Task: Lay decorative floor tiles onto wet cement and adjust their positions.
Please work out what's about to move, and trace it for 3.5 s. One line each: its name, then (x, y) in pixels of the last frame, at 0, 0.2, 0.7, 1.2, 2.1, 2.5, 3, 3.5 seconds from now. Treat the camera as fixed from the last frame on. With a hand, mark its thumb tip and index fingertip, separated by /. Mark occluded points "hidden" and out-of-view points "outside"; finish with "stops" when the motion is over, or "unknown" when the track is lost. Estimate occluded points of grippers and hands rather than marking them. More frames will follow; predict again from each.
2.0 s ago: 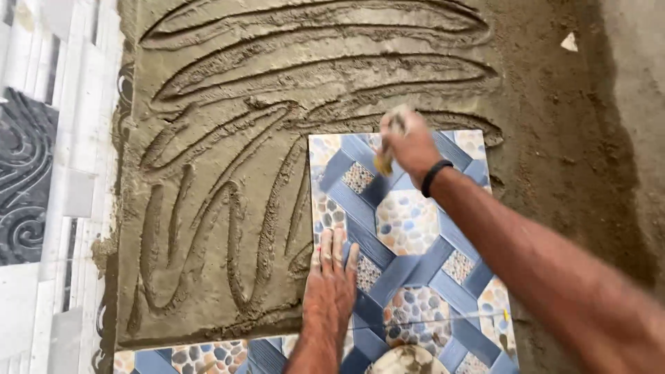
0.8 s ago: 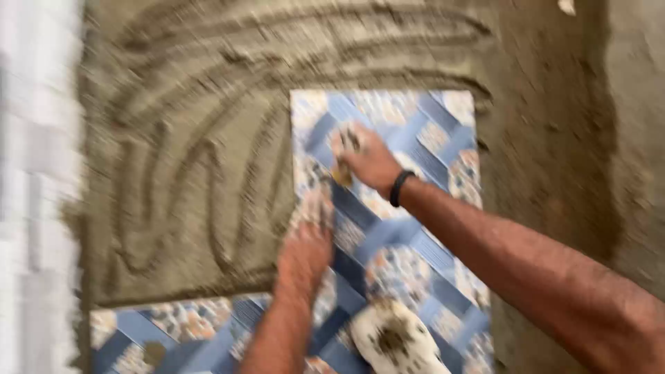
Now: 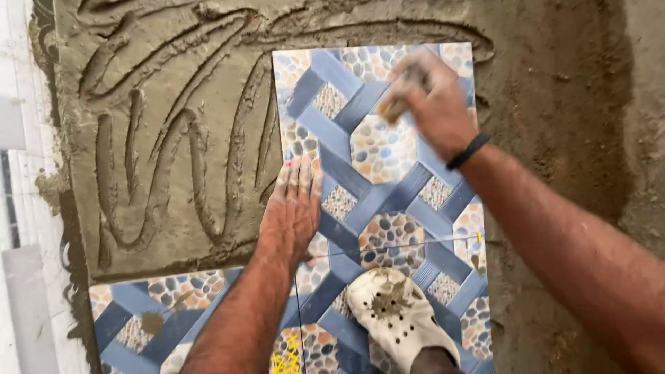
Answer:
small wooden-handled mallet: (396, 102) (429, 102) (463, 174) (458, 189) (363, 152) (363, 83) (377, 75) (371, 113)
left hand: (309, 266)/(315, 170) (303, 253)/(324, 174) (299, 268)/(321, 174) (299, 267)/(322, 177) (306, 222)/(315, 180) (312, 212)/(315, 177) (313, 215)/(318, 180) (311, 179)/(307, 179)
right hand: (396, 89)/(394, 83) (440, 78)/(439, 70) (468, 147)/(469, 142) (459, 177)/(458, 174) (353, 155)/(351, 148) (359, 58)/(359, 52) (377, 58)/(378, 51) (364, 94)/(364, 93)

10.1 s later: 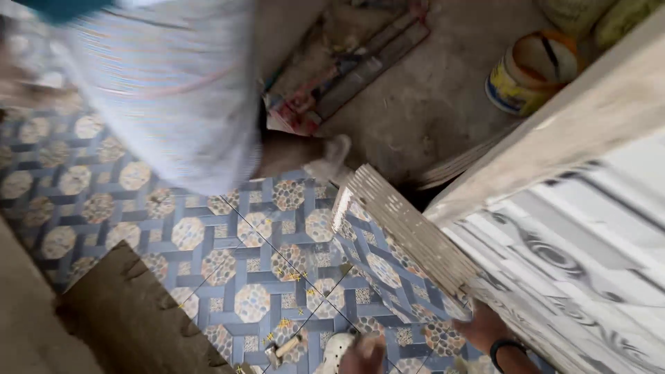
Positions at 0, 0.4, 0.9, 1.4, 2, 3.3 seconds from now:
bunch of blue patterned tiles: hidden (355, 235) (343, 231) (338, 224) (330, 227) (336, 214)
right hand: (454, 321)/(475, 302) (402, 282)/(409, 280) (381, 240)/(397, 219) (368, 233)/(379, 225) (354, 250)/(358, 237) (353, 220)/(363, 210)

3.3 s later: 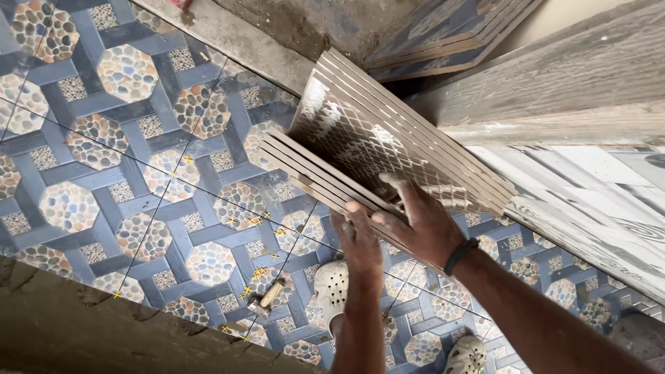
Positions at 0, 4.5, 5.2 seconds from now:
bunch of blue patterned tiles: (335, 192) outside outside
right hand: (378, 212)/(388, 181) outside outside

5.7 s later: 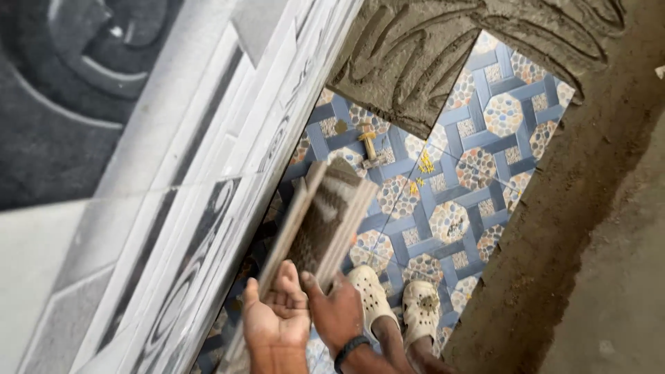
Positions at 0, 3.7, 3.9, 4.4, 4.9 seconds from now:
left hand: (250, 279)/(280, 266) (525, 49)/(526, 66) (523, 50)/(525, 67) (504, 34)/(485, 22) (512, 27)/(495, 24)

